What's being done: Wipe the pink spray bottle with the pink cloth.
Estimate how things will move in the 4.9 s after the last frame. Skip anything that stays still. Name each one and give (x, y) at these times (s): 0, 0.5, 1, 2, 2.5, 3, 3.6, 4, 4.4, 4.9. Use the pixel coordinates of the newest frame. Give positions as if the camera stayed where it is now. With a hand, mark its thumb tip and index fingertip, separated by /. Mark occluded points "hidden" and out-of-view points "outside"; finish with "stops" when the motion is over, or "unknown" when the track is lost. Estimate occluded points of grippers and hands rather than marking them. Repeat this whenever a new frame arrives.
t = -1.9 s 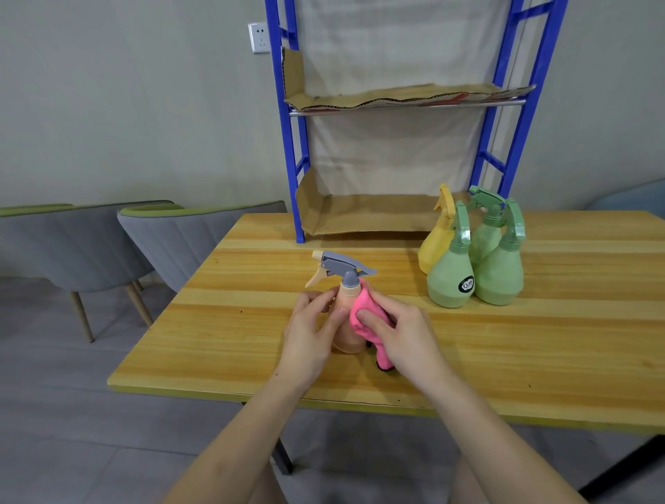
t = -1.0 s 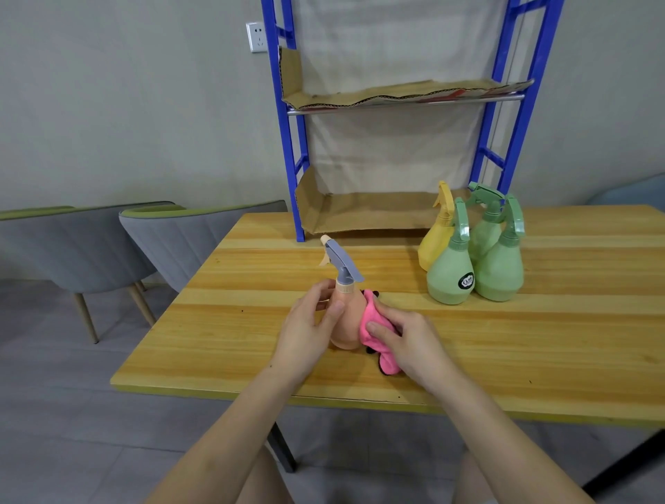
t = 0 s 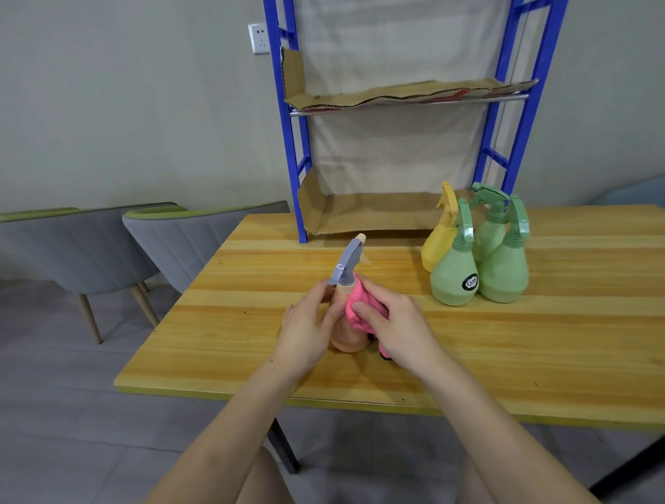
pink spray bottle: (344, 314) (345, 312) (349, 312) (339, 268) (348, 264) (351, 285) (350, 270) (350, 267) (354, 259) (351, 257)
pink cloth with black trim: (364, 312) (371, 322) (381, 330) (370, 284) (374, 283) (380, 299) (367, 303) (375, 299) (369, 289) (371, 289)
left hand: (346, 300)/(346, 284) (339, 300)/(336, 281) (337, 300)/(334, 276) (313, 243)/(330, 243) (324, 238)/(340, 239) (326, 252)/(335, 244) (331, 234)/(339, 235) (320, 225)/(337, 217) (340, 216)/(347, 232) (324, 228)/(343, 230)
right hand: (356, 302)/(355, 269) (364, 308)/(358, 276) (373, 321)/(365, 293) (363, 288)/(369, 246) (362, 287)/(372, 250) (382, 264)/(367, 258) (373, 275)/(366, 251) (383, 262)/(372, 247) (370, 271)/(372, 238) (369, 276)/(377, 238)

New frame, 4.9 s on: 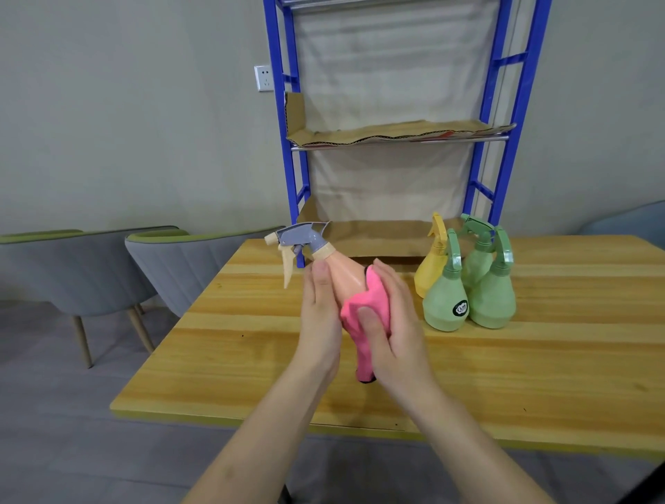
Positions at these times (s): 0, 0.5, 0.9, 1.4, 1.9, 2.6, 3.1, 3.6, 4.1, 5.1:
pink spray bottle: (346, 284) (339, 295) (348, 311) (348, 318) (353, 322) (357, 308) (349, 293) (345, 289) (346, 307) (360, 307)
pink cloth with black trim: (365, 315) (363, 328) (366, 312) (362, 325) (379, 335) (380, 326) (363, 314) (363, 319) (375, 331) (378, 352)
left hand: (321, 257)/(339, 258) (323, 264)/(342, 272) (337, 264)/(357, 266) (345, 279)/(354, 274) (348, 280)/(359, 282) (335, 262)/(360, 269) (338, 259)/(359, 266) (325, 251)/(334, 266) (316, 262)/(342, 264) (330, 268)/(341, 271)
right hand: (362, 302)/(370, 267) (361, 299)/(354, 273) (360, 280)/(349, 281) (353, 311)/(356, 282) (381, 299)/(359, 293) (384, 289)/(369, 274) (360, 300)/(363, 262) (362, 297)/(360, 265) (377, 292)/(356, 284) (389, 315)/(371, 334)

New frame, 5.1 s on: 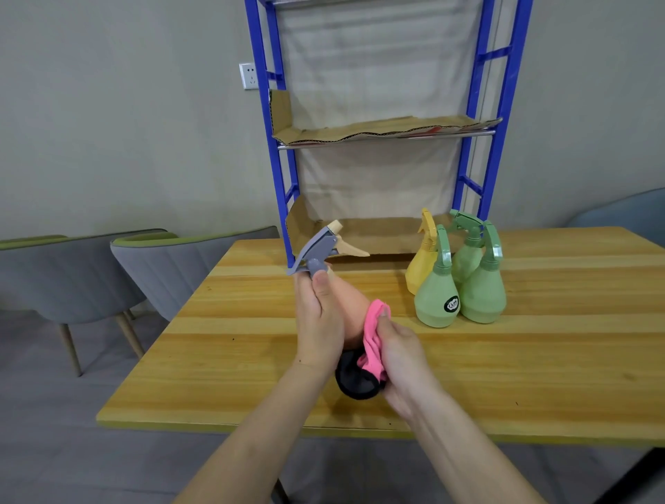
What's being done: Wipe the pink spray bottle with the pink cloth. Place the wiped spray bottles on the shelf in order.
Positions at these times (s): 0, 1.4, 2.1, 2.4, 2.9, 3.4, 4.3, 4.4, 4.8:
pink spray bottle: (350, 307) (391, 277) (377, 278) (377, 278) (377, 278) (377, 278) (391, 276) stops
pink cloth with black trim: (370, 351) (441, 316) (219, 346) (146, 372) (148, 396) (170, 387) (198, 332) stops
left hand: (318, 269)/(330, 271) (398, 259)/(372, 250) (181, 358)/(181, 353) (114, 380)/(121, 379) (115, 385)/(120, 383) (171, 349)/(174, 337) (391, 261)/(379, 257) (390, 265)/(381, 265) (392, 263)/(387, 261)
right hand: (380, 314)/(362, 334) (437, 299)/(429, 295) (219, 327)/(221, 319) (150, 354)/(153, 348) (173, 399)/(169, 371) (241, 362)/(240, 339) (427, 215)/(436, 217) (426, 219)/(438, 220) (433, 227)/(433, 218)

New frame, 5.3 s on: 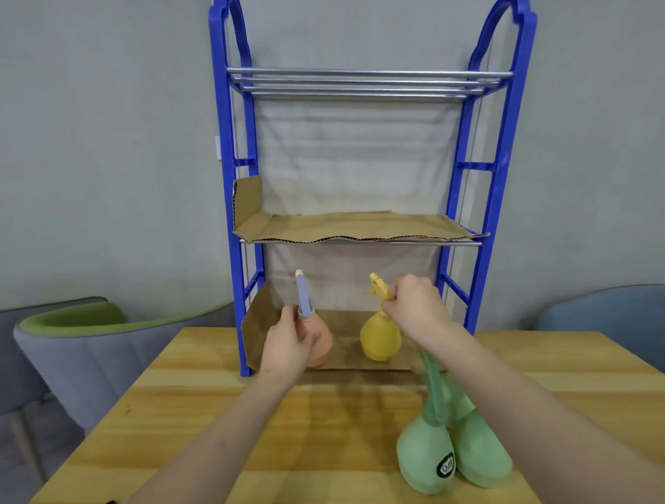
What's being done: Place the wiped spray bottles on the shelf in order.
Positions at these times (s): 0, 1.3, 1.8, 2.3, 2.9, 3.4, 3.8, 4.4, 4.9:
pink spray bottle: (315, 335) (317, 320) stops
yellow spray bottle: (380, 331) (358, 320) stops
green spray bottle: (457, 397) (457, 397) (457, 397) (457, 397) (457, 397) (459, 362) (418, 323) (412, 326) (410, 321)
left hand: (316, 329)/(301, 311) (323, 328)/(304, 304) (324, 327)/(305, 304) (322, 328)/(294, 300) (358, 344)/(350, 330) (358, 347)/(356, 337) (349, 346)/(350, 340) stops
right hand: (389, 305)/(395, 307) (350, 326)/(363, 306) (351, 328)/(363, 308) (362, 319)/(376, 299) (448, 326)/(461, 327) (466, 320)/(470, 323) (424, 284)/(432, 287) (400, 317)/(411, 310) (403, 319)/(411, 301)

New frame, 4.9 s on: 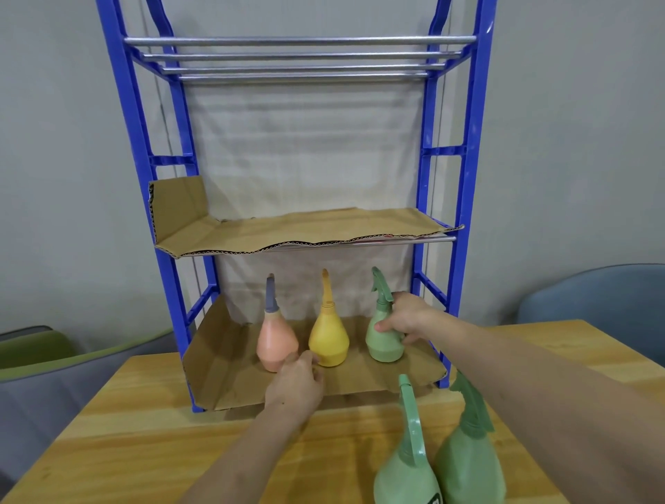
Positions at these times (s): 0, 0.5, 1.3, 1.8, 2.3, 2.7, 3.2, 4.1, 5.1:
green spray bottle with black sticker: (406, 476) (406, 476) (406, 476) (406, 476) (406, 476) (409, 473) (353, 399) (281, 196) (284, 203)
green spray bottle: (470, 463) (470, 463) (470, 463) (470, 463) (470, 463) (464, 466) (422, 394) (338, 195) (346, 200)
left hand: (317, 367)/(319, 356) (318, 367)/(319, 357) (320, 371)/(323, 364) (348, 410)/(355, 393) outside/(384, 432) outside/(387, 438) (380, 446)/(335, 367) (298, 200)/(270, 179) (295, 207)/(269, 189)
right hand: (376, 329)/(385, 307) (373, 327)/(385, 306) (384, 327)/(400, 317) (436, 328)/(433, 323) (472, 490)/(501, 404) outside/(481, 425) (417, 450)/(433, 365) (331, 199)/(345, 172) (333, 209)/(356, 183)

